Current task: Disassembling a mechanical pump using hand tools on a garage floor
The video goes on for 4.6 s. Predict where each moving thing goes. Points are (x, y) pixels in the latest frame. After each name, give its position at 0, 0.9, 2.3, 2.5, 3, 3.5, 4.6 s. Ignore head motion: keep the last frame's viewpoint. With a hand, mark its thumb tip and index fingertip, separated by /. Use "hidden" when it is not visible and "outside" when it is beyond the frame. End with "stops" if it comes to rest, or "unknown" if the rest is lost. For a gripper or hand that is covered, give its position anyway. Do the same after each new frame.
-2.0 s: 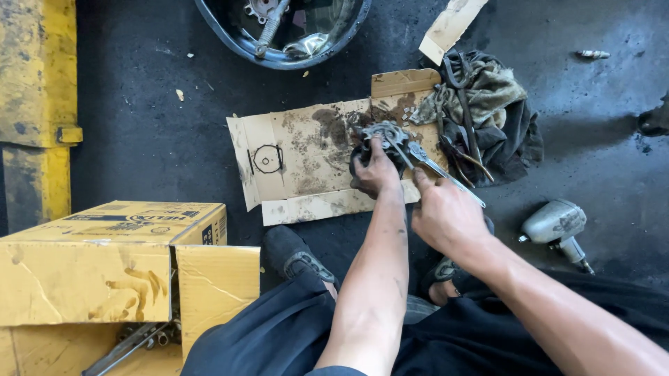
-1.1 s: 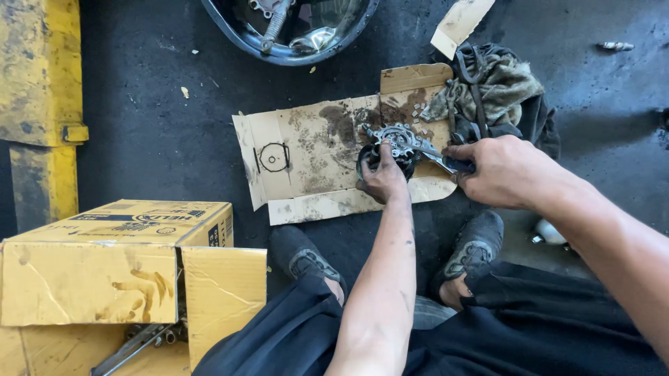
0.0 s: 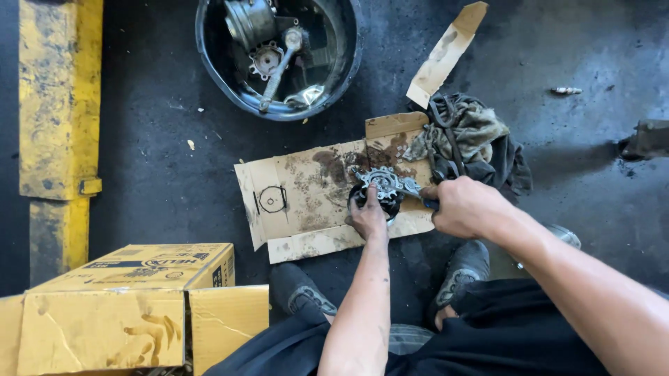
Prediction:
metal pump with black pulley: (377, 191) (379, 190) (375, 192) (374, 191) (372, 187) (375, 189) (404, 185)
flathead screwdriver with dark handle: (420, 196) (423, 212) (435, 208) (444, 194) (449, 172) (443, 171) (527, 170)
left hand: (373, 183)/(364, 193) (378, 183)/(363, 193) (368, 182)/(359, 193) (363, 183)/(357, 192) (362, 172)/(347, 185) (370, 166)/(354, 181) (398, 161)/(377, 187)
right hand: (435, 216)/(432, 209) (428, 237)/(421, 217) (448, 231)/(443, 214) (455, 208)/(451, 192) (443, 184)/(441, 175) (431, 185)/(428, 176) (424, 159)/(412, 147)

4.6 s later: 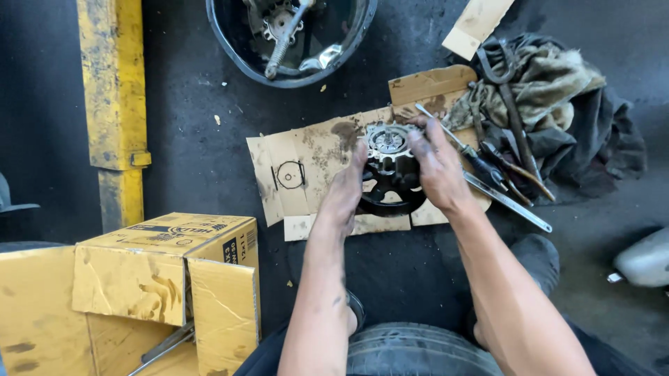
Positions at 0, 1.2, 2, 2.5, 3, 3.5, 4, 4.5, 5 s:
metal pump with black pulley: (390, 165) (392, 154) (382, 151) (376, 147) (368, 147) (365, 154) (372, 154) (372, 155) (372, 148)
flathead screwdriver with dark handle: (463, 148) (463, 148) (463, 148) (463, 148) (463, 148) (463, 148) (451, 156) (436, 173) (417, 183)
left hand: (367, 137)/(372, 166) (366, 175)/(386, 185) (352, 167)/(369, 164) (349, 176)/(355, 158) (348, 168)/(350, 148) (354, 158)/(351, 158) (361, 165)/(348, 158) (356, 158)/(347, 153) (357, 144)/(356, 137)
right hand: (410, 133)/(406, 119) (438, 132)/(426, 105) (421, 137)/(420, 106) (414, 143)/(413, 104) (402, 148)/(403, 109) (382, 164)/(378, 138) (471, 166)/(475, 160) (470, 170)/(465, 147) (454, 186)/(453, 164)

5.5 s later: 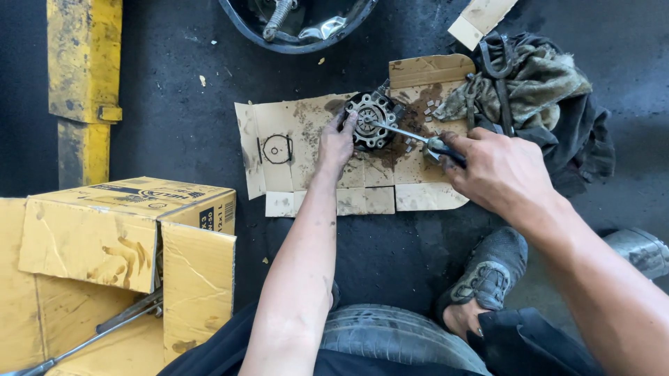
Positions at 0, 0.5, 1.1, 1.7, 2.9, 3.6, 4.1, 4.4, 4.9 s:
flathead screwdriver with dark handle: (429, 141) (430, 136) (463, 116) (459, 119) (455, 125) (456, 138) (453, 141) (453, 147) (448, 144)
forked steel separator bar: (504, 98) (504, 98) (504, 98) (500, 109) (559, 109) (638, 202) (653, 218) (515, 171) (515, 163)
left hand: (354, 117)/(352, 112) (344, 116)/(336, 96) (479, 123)/(475, 121) (465, 134)/(468, 117) (461, 130)/(469, 118) (448, 133)/(443, 137) (449, 136)/(446, 136) (450, 134)/(442, 140) (447, 128)/(439, 138)
right hand: (452, 168)/(452, 145) (455, 161)/(452, 135) (486, 129)/(486, 106) (499, 159)/(516, 154) (538, 157)/(517, 186) (635, 239)/(559, 232) (652, 252)/(575, 241) (527, 195)/(488, 222) (530, 188)/(494, 219)

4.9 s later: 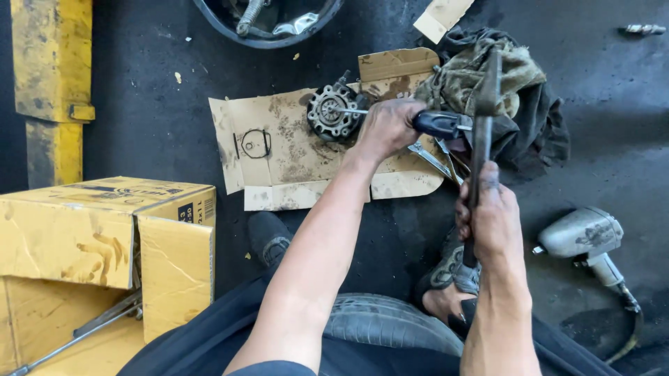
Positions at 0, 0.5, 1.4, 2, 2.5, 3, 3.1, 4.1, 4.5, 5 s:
flathead screwdriver with dark handle: (418, 121) (416, 115) (413, 113) (406, 105) (406, 111) (408, 109) (408, 113) (404, 110) (404, 108) (415, 130)
forked steel separator bar: (482, 141) (590, 168) (618, 220) (537, 135) (525, 130) (515, 128) (513, 129) (511, 134) (571, 170) (480, 120)
left hand: (420, 113)/(413, 123) (419, 112)/(414, 119) (421, 107)/(411, 117) (413, 99)/(413, 108) (416, 105)/(408, 116) (420, 99)/(408, 114) (419, 102)/(405, 118) (414, 97)/(402, 116) (415, 96)/(401, 114) (411, 129)/(411, 127)
right hand: (496, 164)/(465, 196) (617, 189)/(547, 193) outside/(592, 213) (542, 165)/(495, 189) (532, 160)/(488, 186) (521, 160)/(481, 187) (519, 161)/(483, 188) (521, 157)/(484, 186) (565, 191)/(513, 186) (488, 140)/(477, 167)

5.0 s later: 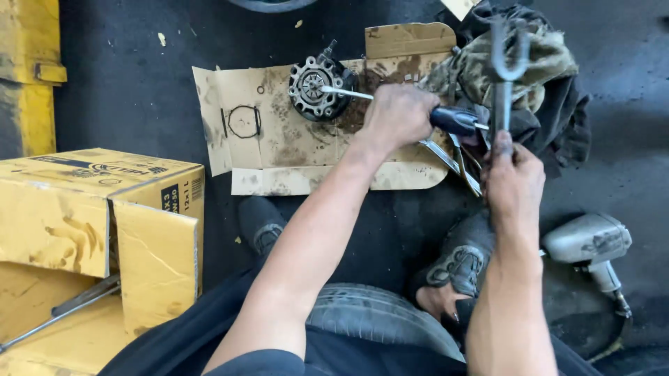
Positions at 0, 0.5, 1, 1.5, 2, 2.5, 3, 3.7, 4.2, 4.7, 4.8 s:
metal pump with black pulley: (319, 88) (319, 88) (313, 76) (347, 106) (361, 108) (360, 109) (363, 113) (363, 114) (372, 115) (367, 110) (367, 109)
flathead screwdriver with dark handle: (429, 113) (430, 93) (354, 56) (392, 85) (407, 87) (429, 82) (461, 104) (440, 117) (426, 117) (401, 112) (394, 118)
forked steel separator bar: (502, 108) (474, 77) stops
left hand: (424, 112)/(424, 110) (371, 88)/(362, 42) (301, 75)/(296, 71) (337, 79)/(352, 93) (352, 86)/(355, 97) (345, 96)/(357, 99) (343, 95)/(356, 95) (345, 93)/(358, 98) (360, 98)/(358, 109) (356, 98)/(365, 111) (353, 99)/(364, 116)
right hand: (508, 133)/(490, 161) (442, 114)/(437, 116) (332, 87)/(335, 72) (377, 109)/(379, 108) (391, 109)/(392, 112) (441, 120)/(457, 90) (490, 130)/(500, 120) (474, 140)/(482, 132) (455, 130)/(467, 125) (413, 131)/(432, 138) (402, 130)/(428, 144)

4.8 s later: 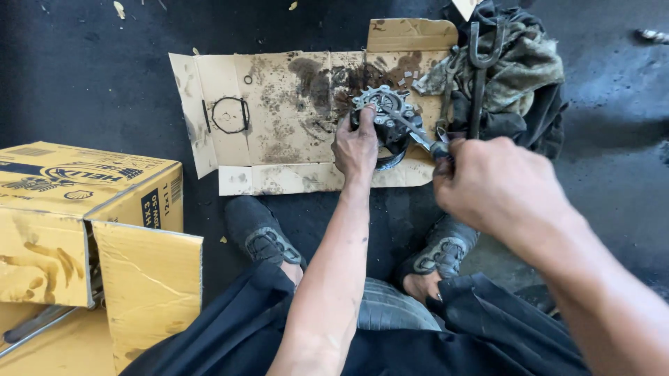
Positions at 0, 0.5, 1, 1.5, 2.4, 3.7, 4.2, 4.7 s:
metal pump with black pulley: (386, 121) (393, 126) (395, 119) (398, 117) (343, 120) (220, 237) stops
flathead screwdriver with dark handle: (435, 148) (440, 159) (439, 153) (460, 138) (476, 199) (463, 274) (477, 258) (486, 258)
left hand: (368, 108)/(371, 121) (384, 111)/(368, 117) (389, 107)/(374, 114) (393, 110)/(375, 107) (332, 115)/(297, 87) outside outside outside
right hand: (448, 165)/(468, 176) (451, 184)/(464, 187) (450, 182)/(467, 169) (484, 171)/(511, 165) (483, 233)/(482, 206) (464, 250)/(466, 212) (466, 241)/(487, 202) (459, 233)/(509, 204)

